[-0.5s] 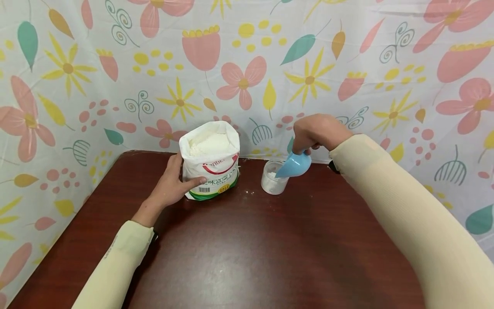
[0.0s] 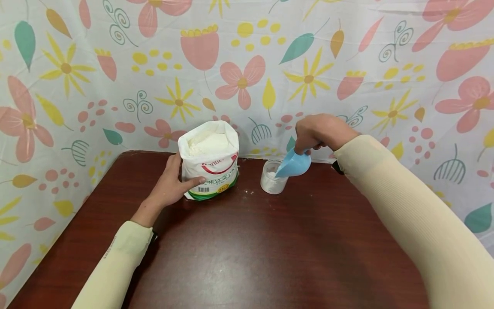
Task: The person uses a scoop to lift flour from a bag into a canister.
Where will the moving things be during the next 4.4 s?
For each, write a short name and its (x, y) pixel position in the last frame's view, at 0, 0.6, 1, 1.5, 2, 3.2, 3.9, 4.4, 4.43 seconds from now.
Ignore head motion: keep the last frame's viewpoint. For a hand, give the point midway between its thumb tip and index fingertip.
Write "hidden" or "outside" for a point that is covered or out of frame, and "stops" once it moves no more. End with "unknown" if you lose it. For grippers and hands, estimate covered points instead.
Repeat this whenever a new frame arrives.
light blue plastic scoop: (295, 164) (296, 163) (296, 163) (295, 158) (288, 151) (266, 139) (255, 139) (246, 139) (246, 140)
right hand: (317, 152) (319, 152) (319, 152) (325, 150) (319, 145) (299, 134) (291, 133) (280, 133) (280, 133)

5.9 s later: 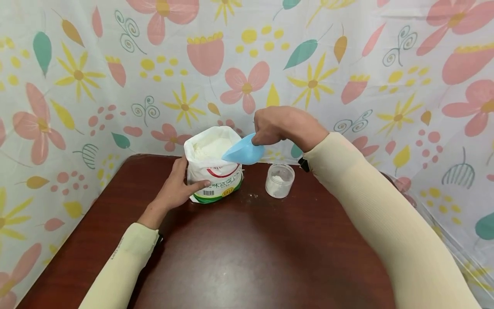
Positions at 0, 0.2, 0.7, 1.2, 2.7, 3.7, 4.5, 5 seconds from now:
light blue plastic scoop: (245, 151) (245, 151) (242, 151) (241, 152) (233, 152) (228, 151) stops
right hand: (275, 133) (274, 133) (268, 137) (265, 136) (256, 139) (245, 135) (240, 132) (240, 132)

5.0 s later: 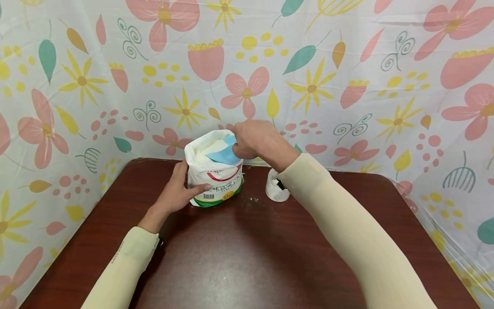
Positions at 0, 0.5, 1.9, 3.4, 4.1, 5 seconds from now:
light blue plastic scoop: (226, 154) (225, 153) (224, 151) (236, 148) (247, 144) (267, 148)
right hand: (240, 136) (250, 146) (253, 151) (270, 145) (284, 144) (306, 150)

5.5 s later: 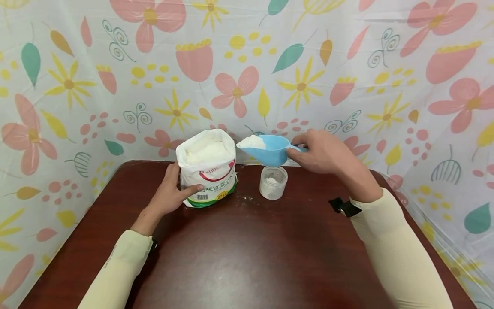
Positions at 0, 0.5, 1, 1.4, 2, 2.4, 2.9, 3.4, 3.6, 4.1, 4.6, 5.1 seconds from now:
light blue plastic scoop: (268, 150) (280, 156) (287, 162) (294, 166) (299, 174) (299, 176) (300, 175) (298, 175) (297, 174) (294, 174) (292, 174) (289, 174)
right hand: (308, 153) (308, 159) (323, 166) (327, 170) (331, 178) (333, 178) (328, 178) (328, 175) (327, 173) (320, 169) (313, 164) (310, 164)

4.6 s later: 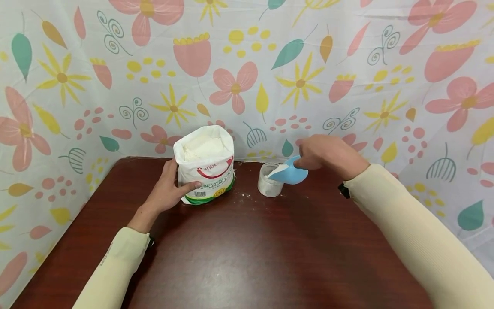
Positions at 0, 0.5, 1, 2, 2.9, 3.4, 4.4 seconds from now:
light blue plastic scoop: (290, 172) (287, 172) (286, 169) (285, 167) (287, 167) (290, 166) (285, 160)
right hand: (311, 162) (309, 162) (308, 159) (303, 154) (306, 155) (315, 156) (316, 146)

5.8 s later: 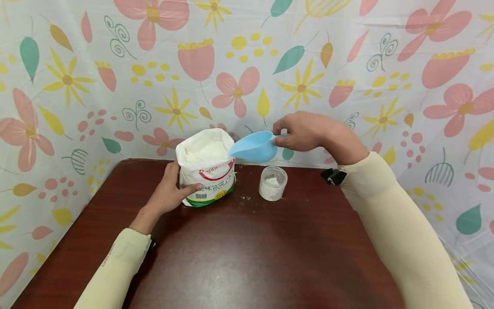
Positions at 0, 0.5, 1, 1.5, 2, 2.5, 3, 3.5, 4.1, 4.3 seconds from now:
light blue plastic scoop: (256, 148) (245, 145) (240, 150) (238, 152) (236, 154) (234, 155) (233, 155) (231, 155) stops
right hand: (287, 143) (275, 142) (271, 144) (263, 147) (263, 146) (260, 145) (257, 147) (255, 145) (250, 144) (249, 143)

